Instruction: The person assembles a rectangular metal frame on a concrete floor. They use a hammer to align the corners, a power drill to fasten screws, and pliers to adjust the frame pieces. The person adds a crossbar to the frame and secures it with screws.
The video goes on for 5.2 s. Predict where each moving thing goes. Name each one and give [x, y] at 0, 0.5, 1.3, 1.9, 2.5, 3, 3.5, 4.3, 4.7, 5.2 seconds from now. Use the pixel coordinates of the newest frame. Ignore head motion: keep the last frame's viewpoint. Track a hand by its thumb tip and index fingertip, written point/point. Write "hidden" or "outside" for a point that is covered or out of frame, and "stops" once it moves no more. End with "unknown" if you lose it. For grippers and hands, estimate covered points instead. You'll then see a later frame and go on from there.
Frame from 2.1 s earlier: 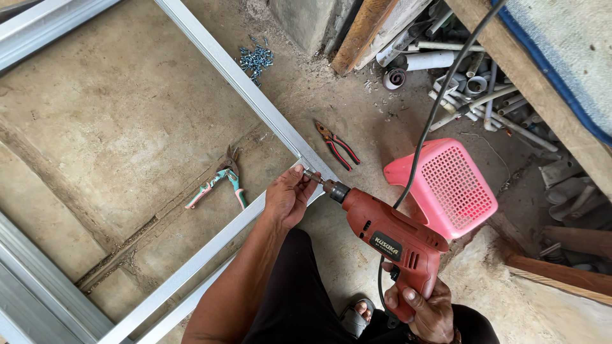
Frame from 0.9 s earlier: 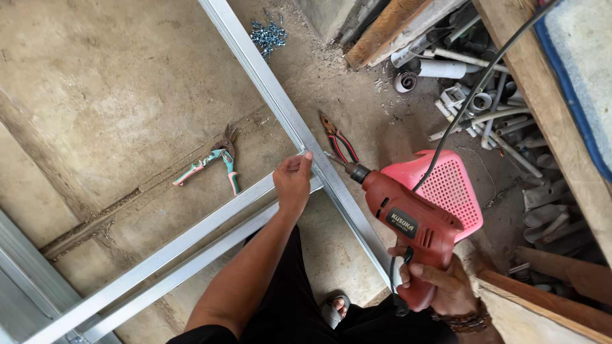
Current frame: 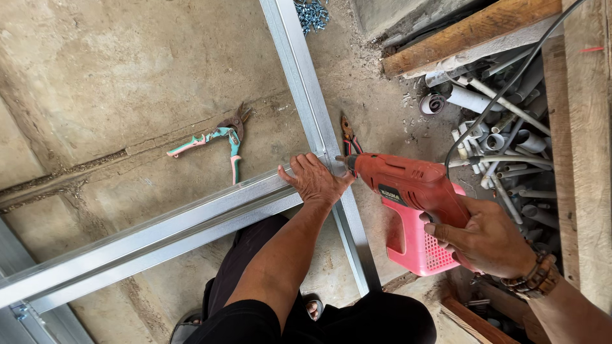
red corded power drill: [411, 184] [405, 176] [404, 175] [405, 169] [406, 171] [399, 171] [399, 169] [395, 173] [399, 170] [401, 168]
right hand: [429, 227]/[428, 219] [426, 216]/[425, 207] [420, 213]/[430, 217] [425, 206]/[437, 214] [425, 207]/[441, 218] [425, 205]/[444, 218] [425, 207]/[446, 223] [420, 209]/[438, 216] stops

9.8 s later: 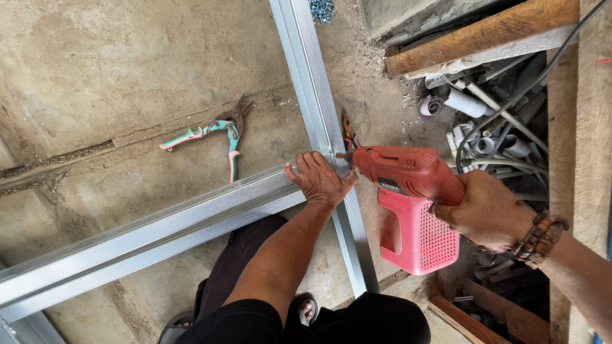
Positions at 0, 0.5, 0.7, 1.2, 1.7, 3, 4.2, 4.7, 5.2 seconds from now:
red corded power drill: [406, 173] [406, 171] [406, 171] [401, 174] [399, 178] [457, 223] [366, 107] [356, 104] [364, 115]
left hand: [358, 175]/[319, 161] [359, 174]/[319, 162] [358, 175]/[319, 162] [360, 172]/[321, 163] [358, 173]/[319, 160] [254, 163]/[223, 152] [216, 160]/[192, 154] [205, 168]/[188, 166] [207, 175]/[193, 171]
right hand: [431, 210]/[449, 220] [434, 209]/[450, 218] [435, 210]/[450, 219] [432, 213]/[446, 218] [431, 211]/[439, 209] [445, 256]/[462, 239] [368, 129]/[372, 105] [357, 130]/[360, 101] [318, 53]/[313, 41]

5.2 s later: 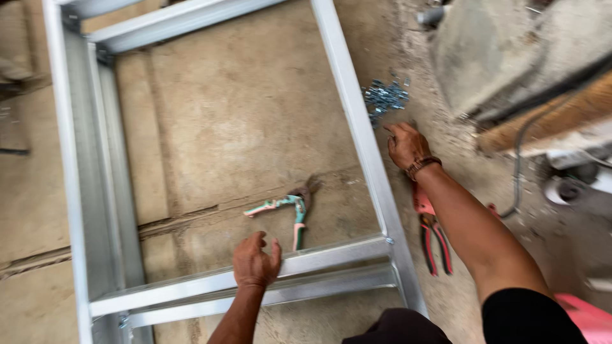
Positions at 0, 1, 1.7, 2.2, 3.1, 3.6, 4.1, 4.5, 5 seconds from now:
red corded power drill: [424, 199] [424, 199] [433, 182] [430, 179] [379, 235] [324, 266] [320, 285] [329, 279] [373, 252]
small silver screw: hidden [359, 230] [300, 243] [274, 232] [220, 211] [216, 214] [216, 221] [221, 225] [264, 168]
left hand: [275, 241]/[266, 236] [302, 238]/[306, 234] [295, 237]/[296, 238] [278, 237]/[279, 239] [208, 206]/[216, 206] [205, 208]/[215, 209] [206, 215]/[217, 215] [210, 220]/[225, 219] [244, 223]/[259, 210]
right hand: [390, 136]/[385, 126] [367, 231]/[365, 226] [438, 198]/[436, 187] [424, 189]/[424, 178] [423, 274]/[419, 258] [374, 294]/[361, 274] [361, 306]/[348, 277] [372, 303]/[360, 272] [401, 290]/[401, 273]

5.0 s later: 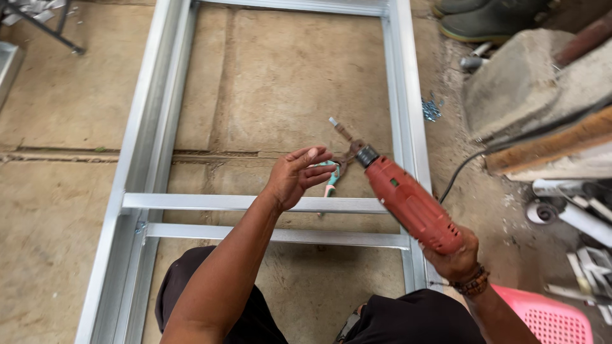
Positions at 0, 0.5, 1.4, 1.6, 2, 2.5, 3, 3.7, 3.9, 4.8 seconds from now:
red corded power drill: [413, 204] [484, 181] [449, 191] [450, 191] [452, 189] [438, 193] stops
rectangular metal frame with crossbars: [256, 203] [256, 203] [256, 203] [256, 203] [256, 203] [260, 203] [259, 202] [257, 204] [259, 203] [282, 202]
small silver screw: [333, 120] [457, 115] [433, 140] [433, 139] [435, 137] hidden hidden hidden hidden hidden
left hand: [313, 153]/[322, 151] [329, 219]/[314, 200] [316, 227]/[307, 202] [316, 228]/[307, 203] [300, 205]/[288, 180] [129, 200]/[81, 213] [143, 212]/[120, 233] [134, 199]/[119, 232] [135, 197]/[126, 226] [149, 228]/[137, 215]
right hand: [424, 244]/[428, 229] [472, 219]/[481, 209] [449, 222]/[452, 195] [450, 221]/[454, 195] [452, 217]/[466, 195] [436, 189]/[427, 206] [455, 193]/[439, 211] [454, 194]/[440, 204] [456, 196]/[440, 205] [431, 230]/[453, 244]

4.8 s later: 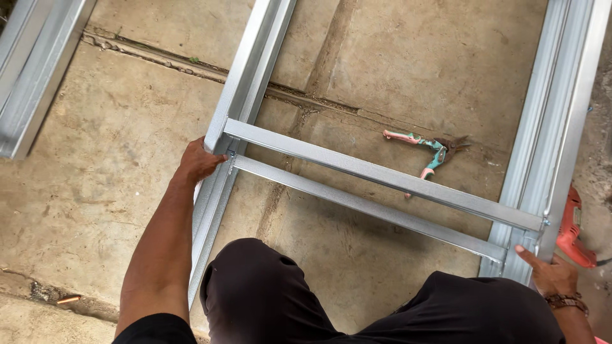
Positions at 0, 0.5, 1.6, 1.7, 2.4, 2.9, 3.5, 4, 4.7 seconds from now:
rectangular metal frame with crossbars: [378, 173] [376, 175] [362, 174] [366, 175] [361, 176] [369, 175] [379, 173] [372, 165] [357, 177]
teal and pink tin snips: [436, 147] [436, 147] [436, 147] [435, 148] [432, 127] stops
red and black pliers: [563, 261] [563, 261] [563, 261] [563, 261] [563, 261] [563, 261] [563, 261] [291, 155] [241, 143]
left hand: [228, 157]/[216, 140] [243, 149]/[204, 118] [250, 149]/[210, 125] [249, 149]/[211, 126] [245, 147]/[206, 122] unknown
right hand: [514, 245]/[531, 265] [513, 219]/[558, 202] [427, 156]/[444, 177] [411, 165]/[435, 181] [454, 120]/[475, 112] [530, 270]/[544, 277] [543, 240]/[569, 230] [330, 167]/[306, 143] [273, 147]/[262, 126]

